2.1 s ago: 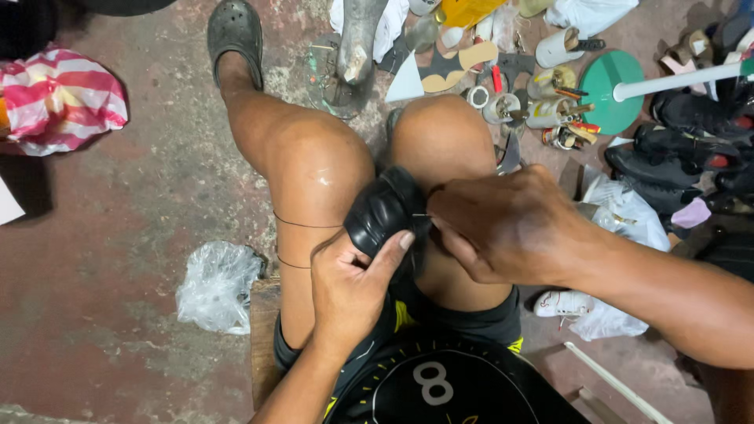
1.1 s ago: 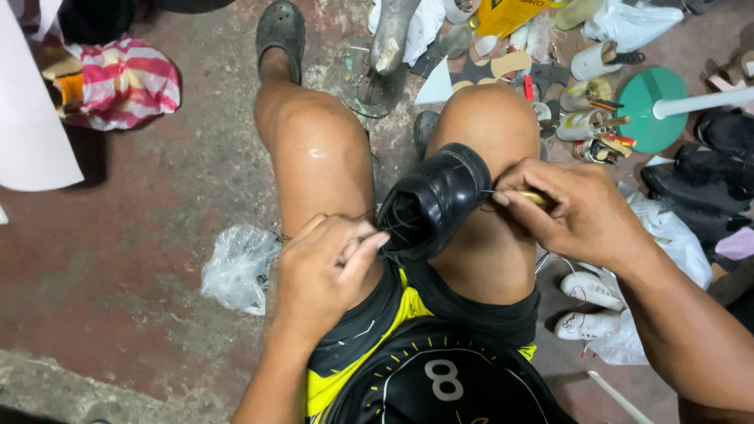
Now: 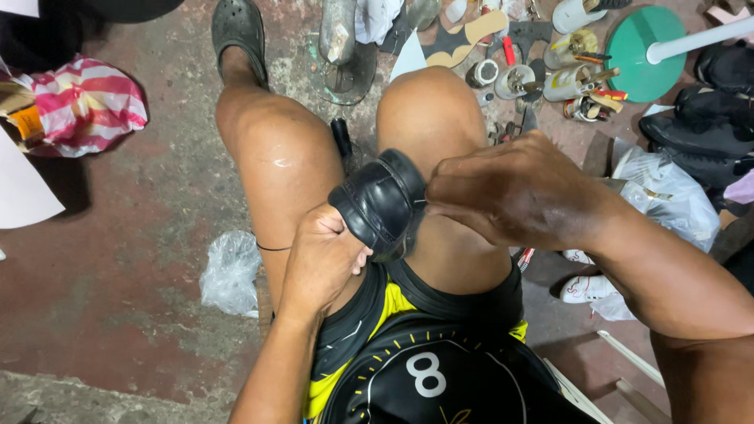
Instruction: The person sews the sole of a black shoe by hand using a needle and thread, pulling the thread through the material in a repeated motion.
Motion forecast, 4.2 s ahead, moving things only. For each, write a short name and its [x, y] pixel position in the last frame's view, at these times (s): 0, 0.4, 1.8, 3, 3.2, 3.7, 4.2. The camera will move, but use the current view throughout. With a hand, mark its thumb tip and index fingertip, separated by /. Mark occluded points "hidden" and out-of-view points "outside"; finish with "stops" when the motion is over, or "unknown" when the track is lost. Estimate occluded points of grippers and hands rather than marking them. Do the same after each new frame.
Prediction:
black leather shoe: [379, 204] [380, 198] [391, 185] [375, 200] [378, 203] [390, 189] [374, 191]
wooden-handled sewing awl: [425, 201] [428, 193] [458, 230] [437, 215] [457, 204] [463, 192] [499, 221]
black thread: [273, 249] [276, 242] [433, 242] [474, 138] [464, 145] [455, 163] [442, 223]
left hand: [373, 220]/[373, 236] [371, 219]/[371, 236] [406, 196]/[408, 194] [329, 213]/[333, 199] [350, 217]/[354, 198] [404, 213]/[405, 201] [389, 235]/[398, 183]
right hand: [437, 217]/[439, 198] [440, 211]/[450, 193] [442, 249]/[449, 191] [407, 224]/[416, 214] [428, 219]/[435, 225] [437, 206]/[437, 212] [459, 237]/[470, 227]

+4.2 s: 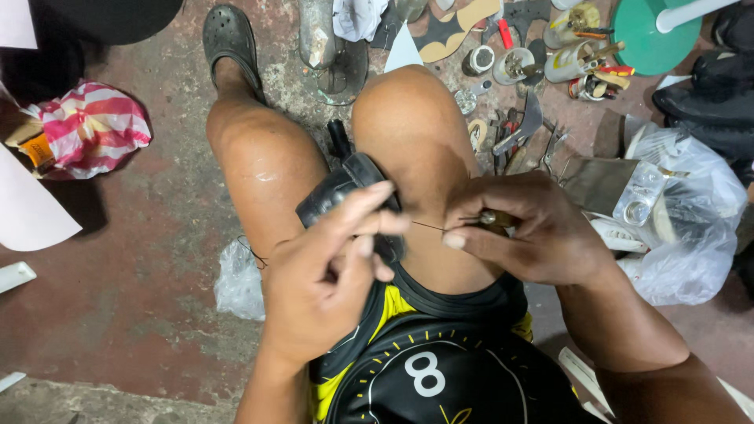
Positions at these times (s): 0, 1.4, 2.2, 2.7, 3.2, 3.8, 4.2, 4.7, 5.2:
black leather shoe: [351, 198] [350, 209] [352, 213] [355, 213] [361, 211] [359, 213] [347, 212] [361, 210] [386, 196]
wooden-handled sewing awl: [483, 219] [419, 208] [405, 210] [406, 206] [430, 211] [439, 205] [395, 227] hidden hidden
black thread: [424, 225] [452, 143] [324, 249] [301, 239] [270, 182] [272, 178] [272, 186] [248, 218] [476, 174]
left hand: [370, 241]/[375, 188] [331, 264]/[301, 225] [329, 261]/[296, 282] [215, 251]/[189, 242] [332, 228]/[315, 237] [316, 239]/[308, 234] [340, 235]/[321, 245] [380, 229]/[380, 209] [392, 215]/[396, 197]
right hand: [443, 237]/[454, 227] [405, 243]/[402, 168] [370, 235]/[385, 177] [373, 234]/[385, 165] [411, 248]/[414, 153] [416, 219]/[432, 220] [357, 220]/[380, 223] [420, 180]/[426, 197] [644, 155]/[621, 155]

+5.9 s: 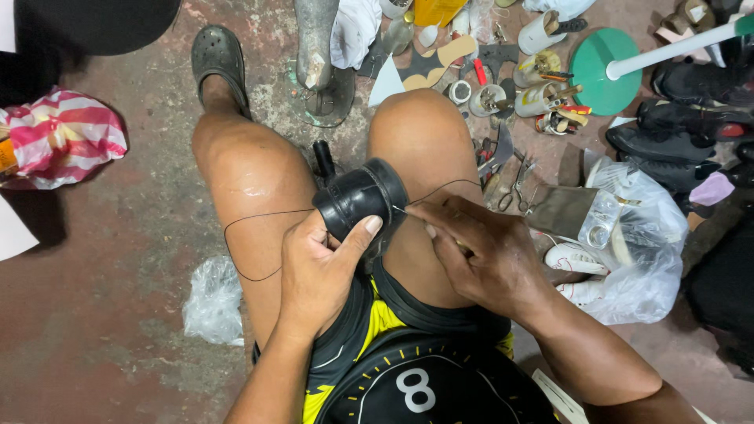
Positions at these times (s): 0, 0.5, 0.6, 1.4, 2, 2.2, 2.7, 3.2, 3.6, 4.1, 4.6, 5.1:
black leather shoe: [362, 205] [358, 202] [360, 205] [357, 209] [378, 221] [374, 220] [372, 218] [356, 225] [354, 229] [358, 221] [355, 226] [347, 217]
wooden-handled sewing awl: [417, 218] [406, 209] [404, 210] [409, 209] [464, 207] [461, 213] [421, 224] [403, 230] [400, 234] [411, 220] [485, 202] [450, 223]
black thread: [253, 217] [253, 217] [253, 217] [248, 224] [219, 282] [214, 281] [250, 269] [248, 267] [245, 267] [248, 262] [436, 207] [442, 215]
left hand: [375, 222]/[373, 210] [381, 228]/[373, 220] [382, 230]/[374, 227] [343, 257]/[342, 246] [335, 268]/[311, 250] [283, 288]/[295, 291] [355, 237]/[373, 223] [354, 246]/[365, 244] [362, 250]/[361, 254] [360, 241]/[369, 233] [303, 253]/[297, 243] [437, 236]/[423, 223]
right hand: [436, 230]/[413, 204] [440, 245]/[416, 214] [438, 239]/[416, 214] [425, 214]/[428, 206] [456, 209]/[452, 204] [449, 216]/[445, 214] [436, 237]/[425, 220] [414, 242]/[415, 231] [413, 245]/[409, 231] [406, 233]/[432, 216] [471, 194]/[516, 179] [446, 222]/[496, 211]

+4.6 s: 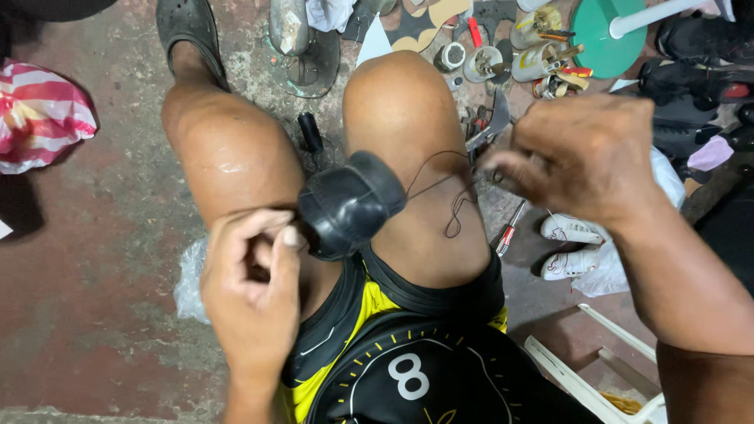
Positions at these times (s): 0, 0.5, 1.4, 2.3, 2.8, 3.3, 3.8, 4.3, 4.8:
black leather shoe: [351, 205] [342, 196] [342, 196] [342, 194] [346, 211] [348, 209] [377, 199] [402, 195] [421, 190]
wooden-handled sewing awl: [495, 174] [456, 199] [502, 219] [417, 238] [417, 220] [416, 213] [459, 192] hidden hidden
black thread: [442, 183] [441, 194] [433, 235] [427, 152] [428, 153] [274, 262] [247, 281] [275, 233] [235, 232]
left hand: [297, 234]/[289, 223] [442, 214]/[427, 201] [389, 244]/[383, 181] [419, 255]/[375, 167] [317, 258]/[302, 270] [165, 293]/[156, 333] [366, 221]/[336, 201] [202, 227]/[203, 272] [412, 223]/[408, 205]
right hand: [479, 165]/[530, 148] [452, 198]/[507, 184] [463, 250]/[468, 238] [438, 223]/[419, 194] [376, 246]/[377, 184] [378, 228]/[381, 182] [416, 216]/[423, 163] [447, 210]/[462, 156] [455, 215]/[473, 160]

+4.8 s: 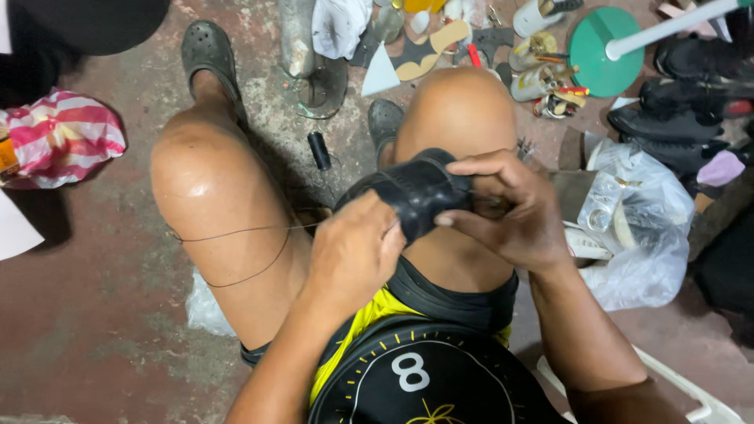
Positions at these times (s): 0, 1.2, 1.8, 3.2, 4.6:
black leather shoe: [406, 194] [353, 196] [344, 205] [339, 194] [334, 201]
wooden-handled sewing awl: hidden [457, 180] [411, 190] [470, 215] [376, 202]
black thread: [242, 232] [413, 191] [247, 232] [405, 183] [241, 233]
left hand: [402, 228]/[399, 211] [354, 222]/[358, 194] [353, 230]/[362, 207] [352, 216]/[354, 204] [358, 227]/[357, 215]
right hand: [442, 221]/[456, 170] [430, 188]/[438, 191] [375, 187]/[387, 195] [443, 202]/[434, 185] [407, 214]/[388, 198]

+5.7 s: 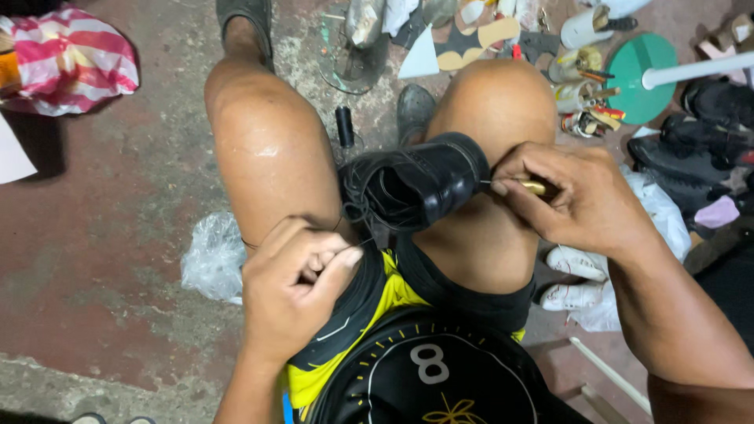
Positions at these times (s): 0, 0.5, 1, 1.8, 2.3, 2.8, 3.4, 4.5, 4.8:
black leather shoe: [415, 185] [400, 184] [391, 188] [397, 183] [402, 165] [402, 165] [417, 165] [425, 170] [421, 172]
wooden-handled sewing awl: [518, 185] [467, 198] [450, 197] [519, 169] [486, 195] [476, 196] [469, 191] [456, 241] [480, 205]
black thread: [359, 244] [276, 232] [270, 231] [477, 178] [479, 189] [477, 190] [458, 196] [471, 198] [441, 210]
left hand: [360, 256]/[346, 247] [392, 205]/[411, 196] [400, 215]/[412, 201] [369, 214]/[383, 195] [470, 216]/[466, 191] [469, 201]/[468, 180] [429, 192]/[425, 190] [435, 195]/[432, 185] [426, 190]/[423, 188]
right hand: [503, 185]/[504, 181] [474, 210]/[475, 198] [456, 212]/[459, 198] [503, 171]/[555, 167] [488, 198]/[526, 193] [483, 203]/[523, 197] [475, 204]/[512, 199] [464, 250]/[483, 229] [457, 222]/[454, 181]

